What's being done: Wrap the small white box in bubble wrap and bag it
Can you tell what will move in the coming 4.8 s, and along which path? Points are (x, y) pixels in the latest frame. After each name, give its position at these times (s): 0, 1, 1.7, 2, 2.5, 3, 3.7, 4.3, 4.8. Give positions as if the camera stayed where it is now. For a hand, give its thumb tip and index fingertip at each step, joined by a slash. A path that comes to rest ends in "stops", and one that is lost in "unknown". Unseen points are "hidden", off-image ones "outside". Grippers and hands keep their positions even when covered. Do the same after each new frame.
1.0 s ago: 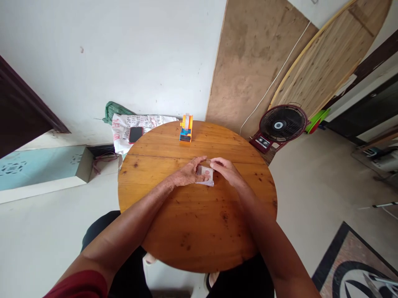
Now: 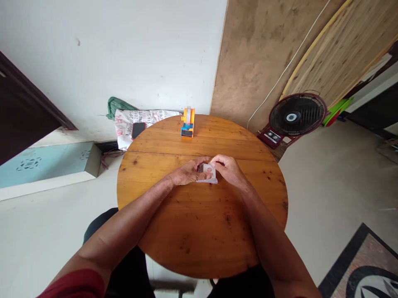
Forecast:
left hand: (213, 177)/(214, 162) (212, 177)/(213, 160) (212, 177)/(214, 162) (212, 177)/(212, 158) (210, 180)/(213, 161) (210, 180)/(214, 162) (203, 165)/(204, 157) stops
right hand: (213, 163)/(211, 167) (215, 165)/(209, 162) (213, 172)/(206, 175) (221, 161)/(215, 164) (218, 165)/(210, 167) (216, 167)/(207, 168) (216, 174)/(212, 159) (210, 178)/(205, 158) (214, 176)/(212, 155)

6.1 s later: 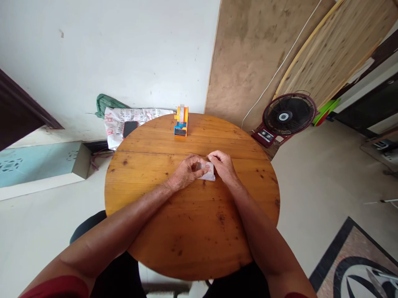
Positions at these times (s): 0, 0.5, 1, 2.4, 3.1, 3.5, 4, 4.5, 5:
right hand: (210, 156)/(209, 160) (211, 162)/(207, 165) (214, 167)/(207, 168) (216, 163)/(209, 164) (218, 159)/(211, 161) (216, 163)/(209, 164) (212, 168)/(204, 171) (216, 162)/(210, 162) (213, 165)/(206, 169)

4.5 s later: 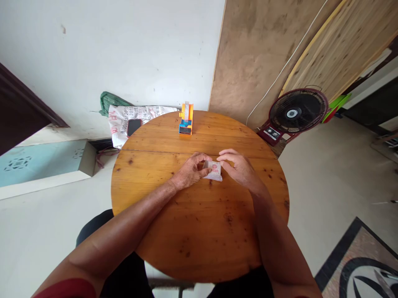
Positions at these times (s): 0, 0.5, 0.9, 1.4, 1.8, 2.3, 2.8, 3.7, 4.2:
left hand: (213, 170)/(212, 163) (214, 170)/(212, 163) (212, 170)/(209, 155) (213, 172)/(212, 161) (213, 172)/(212, 162) (216, 170)/(213, 162) (214, 169)/(211, 162) (200, 160)/(201, 156) (202, 164)/(204, 159)
right hand: (224, 161)/(216, 162) (221, 165)/(213, 169) (217, 175)/(212, 158) (216, 176)/(210, 161) (218, 167)/(214, 161) (218, 163)/(213, 167) (219, 172)/(214, 174) (224, 165)/(218, 165) (218, 168)/(215, 167)

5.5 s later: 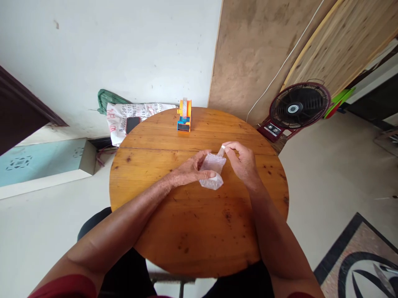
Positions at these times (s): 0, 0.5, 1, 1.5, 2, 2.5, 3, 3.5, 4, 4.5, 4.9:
small white box with red logo: (212, 170) (212, 175) (207, 169) (209, 172) (209, 172) (209, 172) (209, 172) (209, 172) (210, 168) (215, 167) (226, 161)
pinkish bubble wrap sheet: (212, 171) (213, 175) (208, 176) (209, 164) (208, 165) (209, 157) (207, 159) (202, 176) (203, 178) (206, 177) (207, 169)
left hand: (216, 174)/(215, 154) (213, 167)/(212, 162) (218, 173)/(217, 163) (200, 152)/(197, 148) (207, 159)/(202, 159) (189, 143)/(185, 141) (204, 154)/(203, 153) (208, 190)/(210, 197) (206, 181)/(205, 185) (206, 161)/(208, 147) (209, 182)/(212, 161)
right hand: (228, 148)/(223, 151) (237, 143)/(233, 145) (214, 157)/(217, 159) (223, 149)/(224, 152) (219, 148)/(218, 152) (234, 145)/(233, 143) (216, 156)/(211, 156) (221, 164)/(220, 170) (213, 178)/(208, 168) (218, 174)/(214, 169) (227, 166)/(224, 158)

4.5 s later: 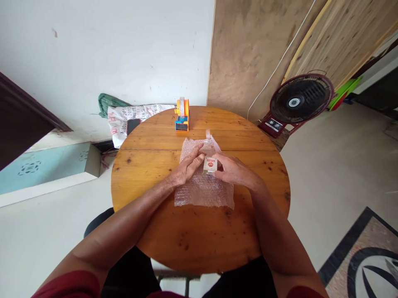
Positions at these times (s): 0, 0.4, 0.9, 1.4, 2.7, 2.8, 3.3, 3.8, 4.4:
small white box with red logo: (210, 165) (223, 159) (220, 159) (220, 157) (249, 162) (251, 163) stops
pinkish bubble wrap sheet: (204, 175) (206, 167) stops
left hand: (203, 159)/(205, 145) (207, 180)/(210, 159) (203, 181)/(209, 158) (203, 181)/(208, 159) (207, 181)/(207, 165) (208, 181)/(207, 164) (208, 180)/(208, 160) (207, 180)/(209, 152) (210, 183)/(210, 160)
right hand: (216, 172)/(212, 166) (225, 164)/(222, 155) (221, 163)/(220, 158) (221, 163)/(218, 154) unknown

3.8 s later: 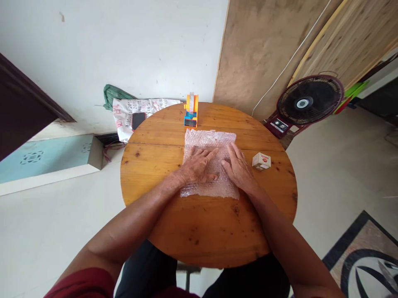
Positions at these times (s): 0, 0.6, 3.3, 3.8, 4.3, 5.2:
left hand: (217, 178)/(219, 150) (220, 180)/(220, 158) unknown

